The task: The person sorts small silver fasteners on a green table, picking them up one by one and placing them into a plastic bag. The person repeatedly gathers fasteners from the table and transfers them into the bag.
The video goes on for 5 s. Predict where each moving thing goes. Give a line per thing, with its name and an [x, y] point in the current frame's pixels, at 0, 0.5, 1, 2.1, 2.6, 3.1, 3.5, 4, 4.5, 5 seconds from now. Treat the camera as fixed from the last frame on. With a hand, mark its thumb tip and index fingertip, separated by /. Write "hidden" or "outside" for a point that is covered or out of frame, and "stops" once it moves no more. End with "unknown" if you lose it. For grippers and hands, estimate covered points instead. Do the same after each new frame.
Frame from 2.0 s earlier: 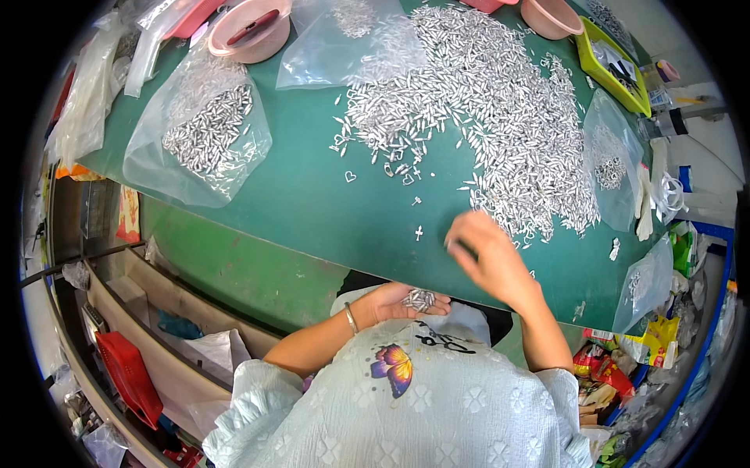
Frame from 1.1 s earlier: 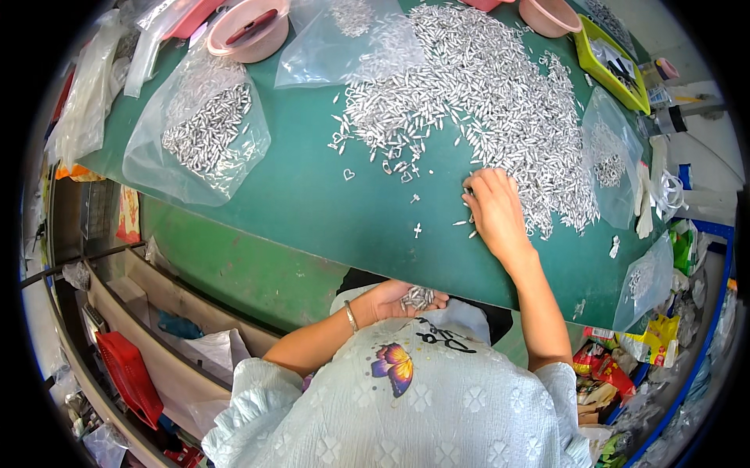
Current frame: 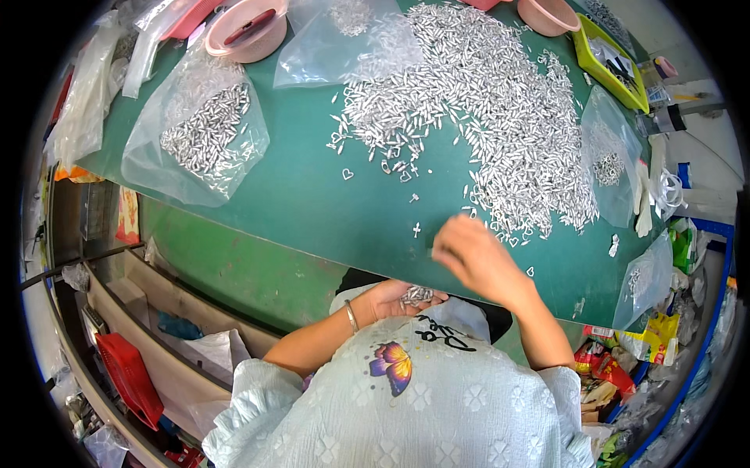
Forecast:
handful of silver fasteners: [416, 295] [417, 296] [416, 297] [417, 297] [417, 298] [413, 294] [412, 297] [402, 297] [393, 297] [240, 215]
large pile of silver fasteners: [485, 109] [485, 109] [485, 109] [485, 109] [485, 109] [485, 109] [485, 109] [477, 96] [476, 99] [470, 100]
left hand: [430, 270]/[442, 284] [426, 273]/[441, 291] [427, 272]/[442, 294] [428, 270]/[446, 294] [427, 268]/[447, 293] [428, 273]/[442, 292] [433, 279]/[441, 288] [422, 286]/[428, 290] [404, 283]/[408, 296] [237, 188]/[244, 183]
right hand: [440, 255]/[444, 248] [448, 250]/[452, 241] [455, 211]/[460, 204] [465, 231]/[474, 220] [440, 255]/[444, 247] [398, 234]/[389, 214] [358, 202]/[344, 184] [419, 150]/[420, 121] [431, 173]/[426, 155] [443, 221]/[439, 193]

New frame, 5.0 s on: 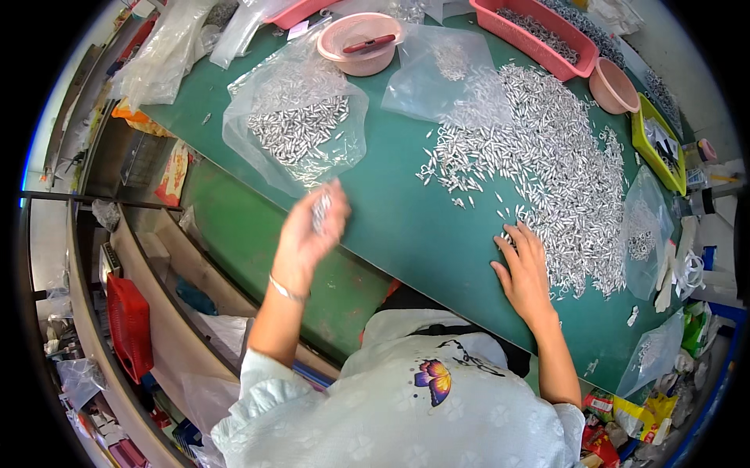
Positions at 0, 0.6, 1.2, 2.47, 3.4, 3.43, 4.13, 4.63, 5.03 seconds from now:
large pile of silver fasteners: [539, 164] [540, 162] [553, 170] [549, 178] [544, 180] stops
left hand: [323, 186]/[333, 184] [358, 149]/[361, 133] [497, 141]/[496, 120] [451, 283]/[479, 273] [450, 263]/[470, 251] [451, 264]/[470, 251] [468, 274]/[484, 261] [499, 287]/[511, 274] [486, 293]/[496, 301]
right hand: [496, 265]/[499, 240] [521, 247]/[528, 224] [510, 155]/[521, 137] [497, 282]/[502, 254] [531, 245]/[535, 241] [534, 245]/[537, 240] [542, 259]/[545, 257] [514, 280]/[512, 276] [552, 269]/[557, 257]

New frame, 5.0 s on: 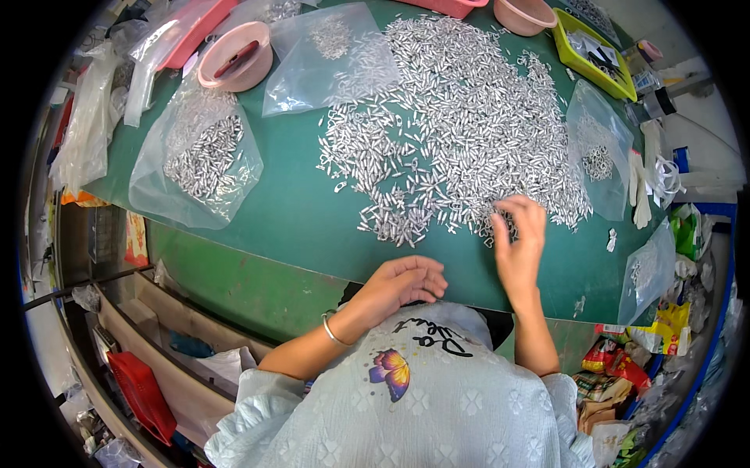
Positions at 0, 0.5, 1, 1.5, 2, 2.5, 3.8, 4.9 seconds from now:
handful of silver fasteners: hidden hidden [412, 313] [400, 308] [397, 303] [394, 302] [399, 302] [400, 306]
left hand: [426, 264]/[442, 269] [421, 306]/[440, 307] [414, 297]/[434, 304] [403, 292]/[425, 296] [401, 286]/[424, 292] [402, 287]/[422, 292] [406, 287]/[420, 294] [409, 294]/[425, 298]
right hand: [494, 217]/[495, 203] [443, 230]/[444, 220] [441, 266]/[442, 260] [419, 271]/[421, 260] [415, 275]/[423, 270] [415, 253]/[416, 246] [392, 255]/[390, 234] [422, 237]/[412, 224]

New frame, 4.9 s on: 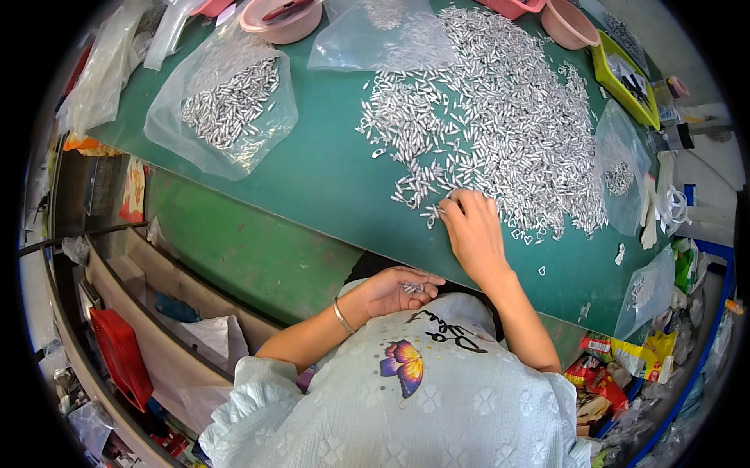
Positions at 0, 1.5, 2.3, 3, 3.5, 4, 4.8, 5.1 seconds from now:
small silver clasp: hidden [428, 223] [428, 223] [428, 223] [428, 223] [426, 257] hidden hidden
right hand: [450, 219]/[442, 205] [448, 215]/[450, 204] [435, 273]/[432, 259] [441, 282]/[440, 273] [451, 255]/[455, 246] [429, 266]/[434, 257] [432, 268]/[432, 258] [415, 228]/[420, 220]

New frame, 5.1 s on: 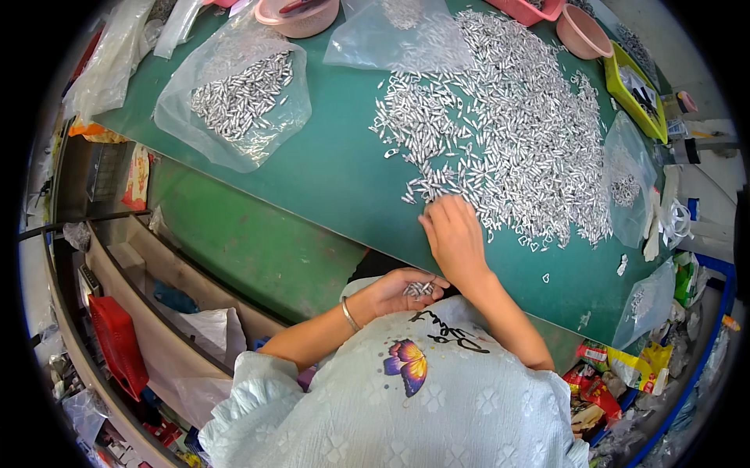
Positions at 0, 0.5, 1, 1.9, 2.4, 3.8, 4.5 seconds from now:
left hand: [428, 274]/[440, 285] [427, 275]/[439, 283] [428, 272]/[446, 287] [413, 264]/[435, 277] stops
right hand: [424, 230]/[429, 221] [437, 198]/[446, 195] [427, 207]/[431, 190] [426, 248]/[431, 235] [443, 204]/[445, 193] [435, 206]/[432, 195] [414, 224]/[417, 208]

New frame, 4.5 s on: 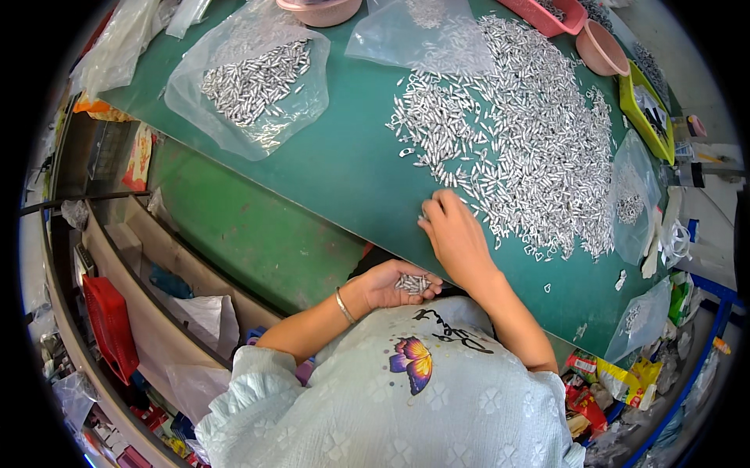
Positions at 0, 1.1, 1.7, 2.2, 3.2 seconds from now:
left hand: [420, 267]/[435, 280] [426, 272]/[443, 283] [422, 269]/[440, 283] [413, 268]/[427, 281] [254, 90]/[248, 87]
right hand: [422, 225]/[427, 210] [465, 218]/[461, 204] [438, 266]/[434, 258] [444, 207]/[446, 190] [451, 206]/[451, 196]

